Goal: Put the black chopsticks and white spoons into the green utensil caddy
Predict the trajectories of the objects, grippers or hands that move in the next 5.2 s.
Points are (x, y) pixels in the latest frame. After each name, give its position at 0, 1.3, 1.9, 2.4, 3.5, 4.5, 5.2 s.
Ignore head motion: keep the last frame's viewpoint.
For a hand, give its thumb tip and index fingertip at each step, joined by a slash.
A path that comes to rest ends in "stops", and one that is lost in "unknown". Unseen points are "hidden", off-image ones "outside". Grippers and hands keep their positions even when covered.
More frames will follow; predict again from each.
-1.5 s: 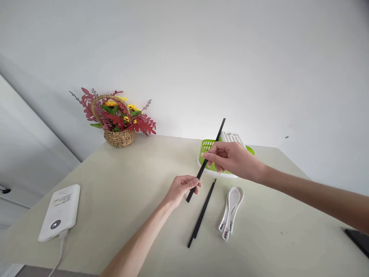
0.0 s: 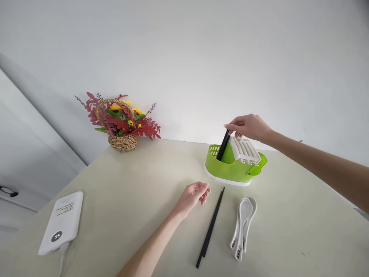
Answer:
black chopsticks: (211, 227) (211, 228) (187, 188) (184, 184) (210, 180) (215, 190) (218, 191)
left hand: (209, 183)/(208, 195) (222, 211)/(216, 211) (194, 187)/(194, 189) (191, 183)/(190, 187) (207, 186)/(203, 190) (217, 197)/(217, 198) (217, 201)/(218, 200)
right hand: (224, 127)/(230, 132) (227, 189)/(239, 197) (239, 203)/(233, 200) (238, 205)/(231, 202) (215, 175)/(206, 177) (218, 176)/(219, 187) (223, 179)/(224, 189)

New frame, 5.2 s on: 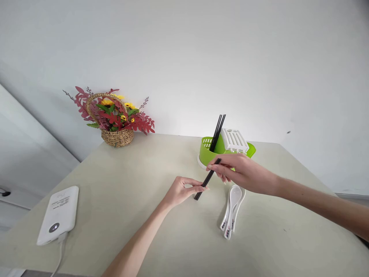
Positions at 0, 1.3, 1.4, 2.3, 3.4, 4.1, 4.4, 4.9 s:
black chopsticks: (208, 178) (211, 172) (216, 158) (225, 112) (212, 135) (213, 132) stops
left hand: (206, 188)/(208, 188) (209, 188)/(208, 188) (209, 190)/(205, 177) (209, 187)/(201, 175) (211, 190)/(206, 184) (210, 190)/(207, 185) stops
right hand: (210, 166)/(211, 175) (215, 157)/(225, 164) (223, 142)/(232, 150) (240, 93)/(245, 100) (213, 123)/(217, 126) (217, 154)/(218, 159) (234, 178)/(238, 188) (244, 183)/(241, 183)

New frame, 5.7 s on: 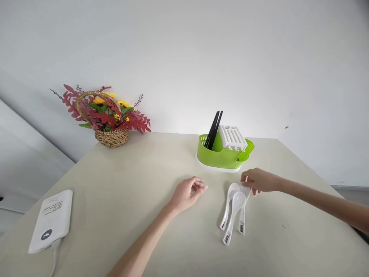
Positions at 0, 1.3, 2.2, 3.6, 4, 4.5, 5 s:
white spoon: (244, 206) (213, 125) (202, 140) stops
white spoon: (234, 216) (234, 216) (234, 216) (234, 216) (234, 217) (239, 224) (220, 123)
right hand: (244, 185)/(245, 187) (228, 107)/(228, 110) (205, 135)/(205, 137) (234, 186)/(233, 186) (245, 202)/(242, 200) (241, 199)/(249, 201) (245, 108)/(244, 112)

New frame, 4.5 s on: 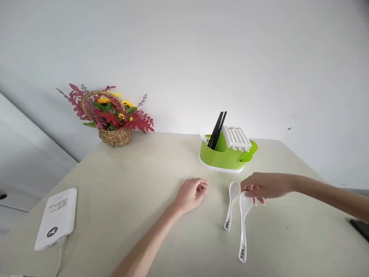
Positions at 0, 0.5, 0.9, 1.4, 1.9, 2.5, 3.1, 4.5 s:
white spoon: (243, 224) (226, 123) (216, 137) (209, 143) stops
white spoon: (231, 205) (231, 205) (231, 205) (231, 205) (231, 205) (231, 205) (230, 205) (223, 131)
right hand: (246, 199)/(253, 201) (251, 108)/(249, 113) (229, 127)/(228, 132) (217, 142)/(219, 146) (209, 145)/(210, 145) (234, 178)/(229, 179) (235, 185)/(234, 187) (234, 129)/(230, 125)

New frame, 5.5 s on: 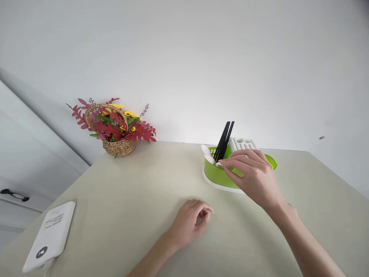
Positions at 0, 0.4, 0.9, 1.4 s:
green utensil caddy: (232, 172) (233, 172) (236, 172) (255, 169)
right hand: (227, 163)/(222, 165) (224, 170)/(220, 160) (228, 168)/(234, 142) (254, 165)/(259, 142)

